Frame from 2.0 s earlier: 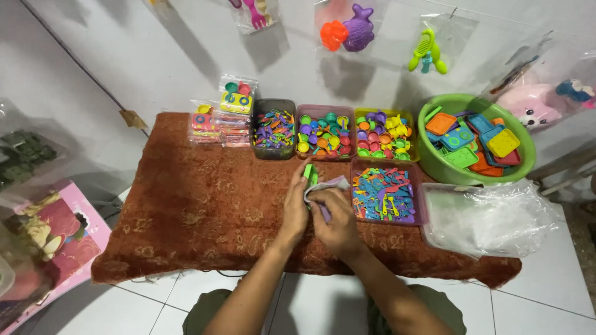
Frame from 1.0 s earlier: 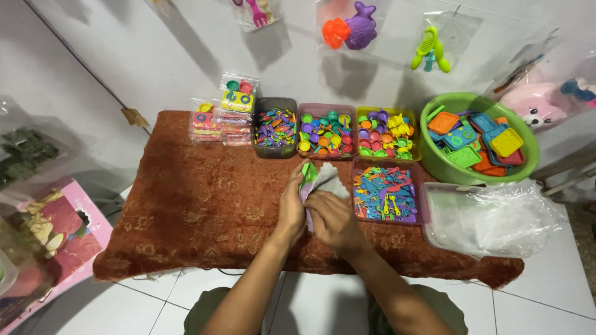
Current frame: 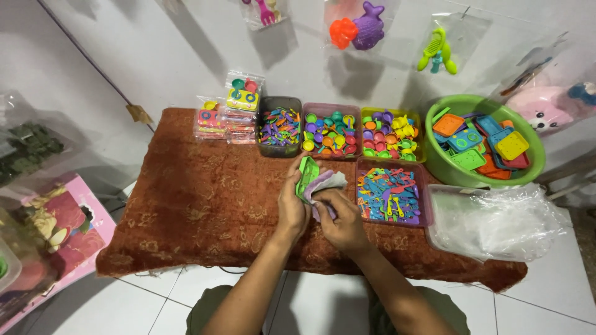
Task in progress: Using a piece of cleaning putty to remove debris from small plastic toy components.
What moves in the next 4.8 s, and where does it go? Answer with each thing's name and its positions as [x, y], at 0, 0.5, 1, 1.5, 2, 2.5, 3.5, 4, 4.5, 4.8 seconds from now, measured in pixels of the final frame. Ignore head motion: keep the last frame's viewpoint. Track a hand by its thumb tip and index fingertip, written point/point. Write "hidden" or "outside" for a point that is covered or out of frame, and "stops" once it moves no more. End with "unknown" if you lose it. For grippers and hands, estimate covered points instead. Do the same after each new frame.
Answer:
green toy stove: [306, 177] [307, 179] [306, 181] [309, 180] [300, 179] [309, 181] [316, 189] [321, 190] [324, 189] [327, 198]
purple and white cleaning cloth: [325, 186] [327, 194] [326, 184] [324, 190] [322, 199] [321, 188] [324, 204] [337, 200] [334, 208] [339, 211]
left hand: [297, 175]/[304, 153] [296, 173]/[305, 152] [300, 174]/[310, 155] [301, 175]/[312, 157] [292, 171]/[298, 156] [303, 178]/[312, 159] [311, 184]/[320, 166] [318, 184]/[328, 169] [319, 185]/[329, 174] [329, 182]/[331, 173]
right hand: [317, 203]/[313, 200] [339, 187]/[340, 183] [319, 198]/[317, 196] [322, 198]/[319, 195] [333, 191]/[331, 186] [312, 204]/[306, 198] [324, 188]/[322, 184] [329, 186]/[332, 180] [332, 189]/[332, 183] [337, 187]/[335, 183]

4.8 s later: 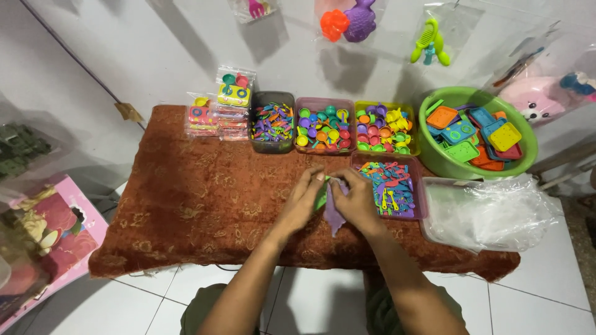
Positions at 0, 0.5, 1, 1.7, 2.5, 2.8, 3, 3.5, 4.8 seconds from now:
green toy stove: [321, 194] [320, 177] [318, 180] [324, 189] [316, 171] [316, 178] [316, 178] [320, 182] [321, 188]
purple and white cleaning cloth: [334, 207] [328, 212] [331, 211] [336, 202] [327, 192] [329, 186] stops
left hand: [323, 178]/[326, 169] [319, 182]/[323, 177] [316, 173]/[321, 185] [322, 179]/[325, 169] [312, 170]/[318, 161] [307, 166]/[326, 171] [311, 169]/[326, 167] [318, 171]/[332, 160] [316, 171]/[329, 187]

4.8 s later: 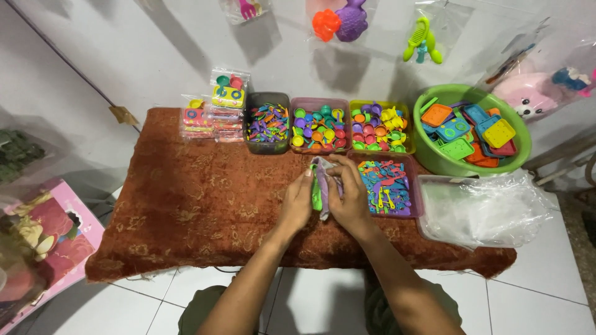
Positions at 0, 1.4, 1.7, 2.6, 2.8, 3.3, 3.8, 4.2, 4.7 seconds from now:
green toy stove: [316, 189] [310, 180] [296, 181] [273, 187] [276, 188] [285, 194] [287, 194] [298, 198] [299, 204]
purple and white cleaning cloth: [325, 185] [331, 165] [327, 169] [300, 189] [302, 188] [304, 186] [300, 193] [307, 192] [306, 193]
left hand: [310, 172]/[324, 187] [322, 189]/[303, 154] [312, 188]/[294, 153] [240, 161]/[272, 167] [245, 161]/[275, 168] [256, 163]/[283, 173] [260, 166]/[286, 175] [275, 168]/[299, 183] [272, 163]/[295, 181]
right hand: [328, 177]/[326, 173] [326, 183]/[322, 167] [312, 192]/[315, 176] [289, 208]/[284, 204] [289, 208]/[285, 205] [298, 195]/[296, 196] [295, 197]/[293, 198] [306, 186]/[301, 187] [304, 188]/[298, 189]

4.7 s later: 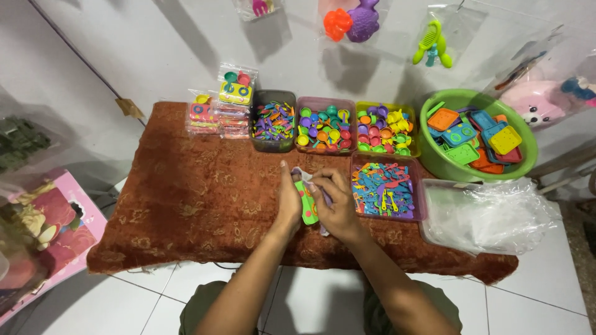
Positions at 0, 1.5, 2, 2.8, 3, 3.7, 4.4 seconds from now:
green toy stove: [306, 202] [291, 189] [305, 206] [275, 180] [282, 193] [292, 199] [295, 198]
purple and white cleaning cloth: [315, 191] [300, 186] [310, 179] [290, 187] [297, 184] stops
left hand: [280, 159]/[303, 179] [250, 164]/[293, 171] [273, 160]/[305, 171] [249, 160]/[268, 172] [256, 156]/[287, 165] [260, 159]/[289, 170] [255, 160]/[293, 172]
right hand: [312, 186]/[306, 187] [309, 201]/[298, 184] [310, 195]/[297, 175] [286, 225]/[281, 196] [288, 223]/[283, 188] [298, 207]/[289, 181] [305, 199]/[297, 171]

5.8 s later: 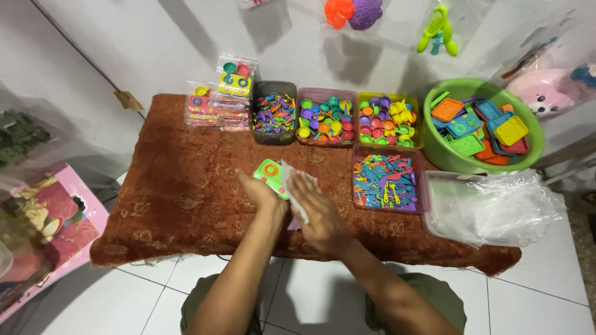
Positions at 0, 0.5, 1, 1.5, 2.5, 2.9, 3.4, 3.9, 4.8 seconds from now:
green toy stove: [273, 178] [300, 194] [289, 198] [272, 203] stops
purple and white cleaning cloth: [295, 190] [351, 180] [322, 180] [317, 184] [322, 177] [320, 176] [311, 169] stops
small red toy cup: hidden hidden hidden hidden hidden [339, 156] [311, 164] [312, 163] [317, 168]
left hand: [239, 169]/[262, 165] [279, 172]/[285, 180] [300, 173]/[314, 170] [271, 163]/[306, 165] [313, 160]/[327, 176] [310, 165]/[321, 177] [301, 156]/[306, 166] [283, 151]/[306, 153] [306, 162]/[306, 158]
right hand: [294, 208]/[286, 179] [366, 161]/[359, 172] [355, 154]/[344, 159] [389, 144]/[393, 146] [341, 173]/[342, 170] [339, 165]/[342, 149] [334, 188]/[329, 182] [317, 170]/[317, 174] [324, 169]/[320, 171]

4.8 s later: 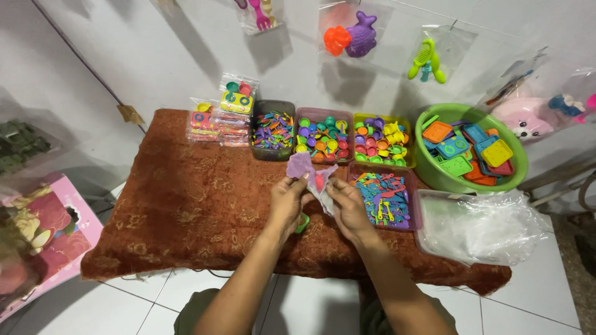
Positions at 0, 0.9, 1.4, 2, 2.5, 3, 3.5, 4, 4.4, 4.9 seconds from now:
purple and white cleaning cloth: [314, 179] [327, 182] [331, 187] [318, 184] [317, 178] [322, 183] [324, 182] [326, 181] [318, 183] [321, 183]
left hand: [308, 176]/[308, 172] [329, 185]/[323, 174] [339, 196]/[327, 176] [316, 173]/[316, 177] [321, 182]/[322, 177] [317, 176]/[320, 181] [323, 179]/[321, 187] [331, 182]/[325, 183] [307, 173]/[312, 180] [314, 179]/[317, 176]
right hand: [326, 183]/[322, 185] [339, 177]/[330, 183] [336, 189]/[330, 185] [325, 191]/[321, 188] [321, 196]/[320, 186] [329, 179]/[327, 187] [334, 181]/[324, 186] [333, 187]/[326, 185] [325, 189]/[318, 187] [324, 192]/[323, 183]

